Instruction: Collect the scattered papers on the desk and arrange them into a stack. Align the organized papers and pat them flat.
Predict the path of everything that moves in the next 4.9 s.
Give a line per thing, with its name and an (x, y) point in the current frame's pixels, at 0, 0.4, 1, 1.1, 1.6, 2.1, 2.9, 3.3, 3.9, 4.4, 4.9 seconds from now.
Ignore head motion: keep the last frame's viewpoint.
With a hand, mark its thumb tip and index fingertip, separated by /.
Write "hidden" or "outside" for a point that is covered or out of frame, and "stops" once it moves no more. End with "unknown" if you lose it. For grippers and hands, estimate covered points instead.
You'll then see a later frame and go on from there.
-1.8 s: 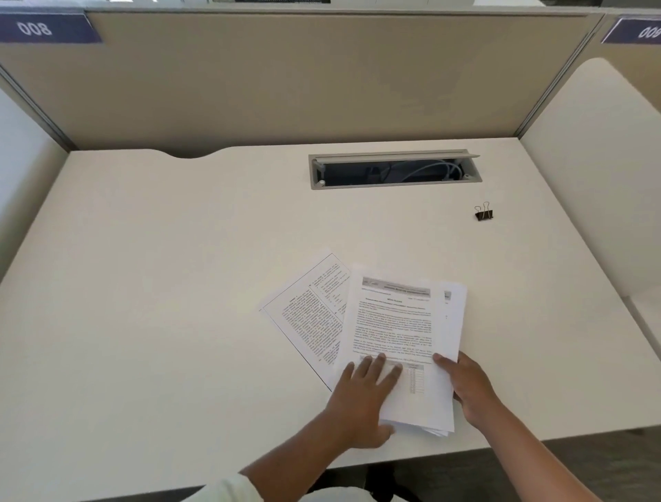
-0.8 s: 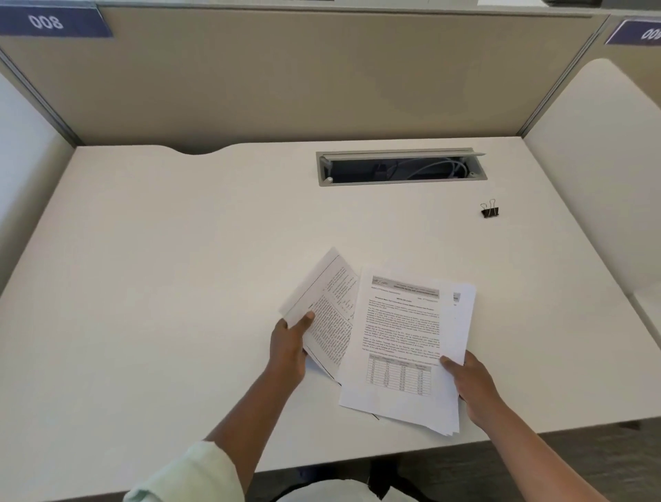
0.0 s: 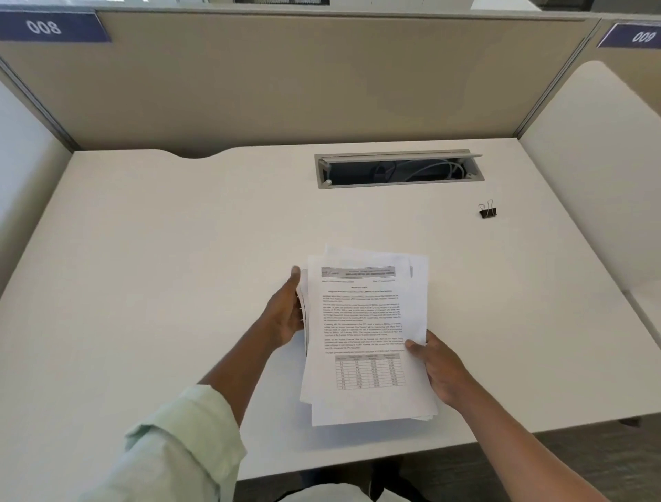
stack of printed papers: (367, 340) (367, 341) (361, 335) (359, 334) (366, 278) (375, 252) (391, 243) (392, 247) (368, 254) (365, 245) (369, 251)
left hand: (299, 270)/(320, 286) (327, 310)/(333, 287) (323, 307)/(323, 289) (316, 315)/(315, 290) (317, 273)/(317, 258) (329, 261)/(322, 232) (334, 224)/(333, 182) (366, 215)/(366, 183) (288, 232)/(294, 219) (298, 262)/(300, 250) (306, 280)/(306, 263)
right hand: (404, 343)/(399, 333) (394, 332)/(394, 330) (397, 322)/(390, 312) (397, 322)/(390, 313) (406, 285)/(401, 272) (413, 269)/(412, 244) (448, 221)/(453, 190) (440, 214)/(432, 191) (493, 218)/(427, 238) (429, 253)/(424, 238) (426, 260)/(422, 245)

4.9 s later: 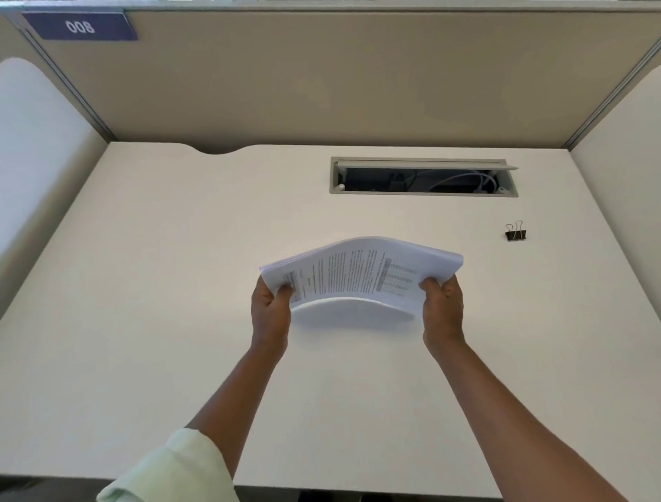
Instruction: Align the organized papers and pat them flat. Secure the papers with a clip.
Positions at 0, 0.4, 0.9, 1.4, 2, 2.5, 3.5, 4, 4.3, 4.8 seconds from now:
stack of printed papers: (359, 269) (359, 284) (362, 279) (360, 277) (364, 311) (366, 311) (385, 298) (356, 331) (360, 340) (351, 347)
left hand: (288, 293)/(292, 274) (288, 294)/(289, 281) (290, 290)/(294, 281) (288, 288)/(289, 287) (314, 377)/(293, 343) (311, 382)/(288, 315) (289, 330)/(290, 330) (289, 268)/(297, 277) (308, 257)/(318, 264) (329, 264)/(330, 271)
right hand: (423, 286)/(420, 269) (422, 288)/(420, 275) (425, 288)/(421, 280) (418, 293)/(417, 281) (421, 313)/(418, 308) (426, 316)/(421, 311) (448, 313)/(446, 304) (334, 279)/(340, 245) (330, 259)/(331, 263) (358, 263)/(358, 269)

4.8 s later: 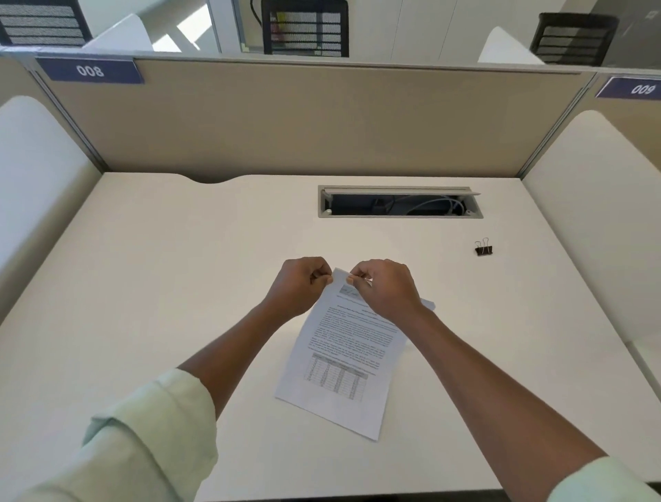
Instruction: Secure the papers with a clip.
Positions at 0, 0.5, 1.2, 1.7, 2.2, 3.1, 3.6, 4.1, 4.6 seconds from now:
stack of printed papers: (349, 350) (363, 346) (409, 343) (413, 346) (415, 349) (400, 368) stops
black binder clip: (483, 249) (483, 249) (483, 249) (483, 249) (478, 247) (438, 318) (433, 318) (446, 305) (449, 304)
left hand: (326, 276)/(327, 282) (370, 275)/(370, 280) (422, 279)/(424, 285) (413, 281)/(415, 287) (415, 287)/(419, 293) (409, 301)/(409, 304) (416, 298)/(416, 302) stops
right hand: (352, 273)/(351, 279) (393, 278)/(393, 283) (446, 284)/(446, 289) (477, 255)/(493, 237) (484, 245)/(483, 246) (441, 317)/(436, 310) (437, 318)/(431, 307) (451, 312)/(452, 300) (454, 312)/(460, 301)

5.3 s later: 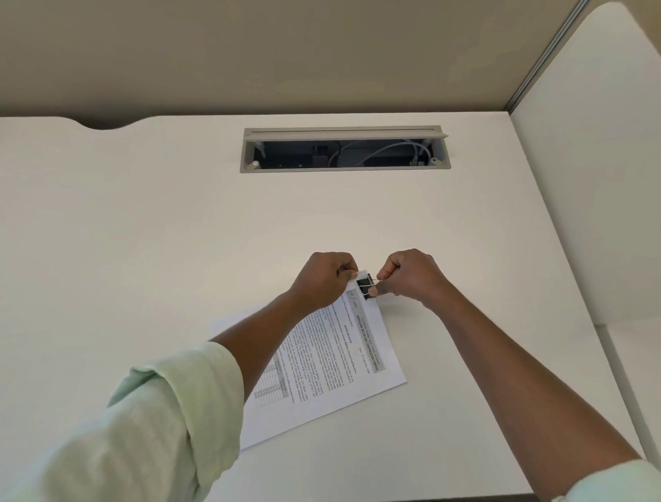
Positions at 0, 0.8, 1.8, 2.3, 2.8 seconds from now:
stack of printed papers: (315, 357) (312, 339) (242, 285) (167, 255) (152, 223)
black binder clip: (367, 287) (344, 256) (202, 203) (119, 187) (102, 160)
left hand: (350, 270)/(352, 277) (327, 245)/(329, 253) (188, 314)/(195, 305) (157, 308)/(121, 261) (151, 280)/(121, 235)
right hand: (369, 297)/(383, 283) (403, 274)/(382, 292) (288, 286)/(278, 275) (220, 300)/(220, 274) (193, 265)/(213, 240)

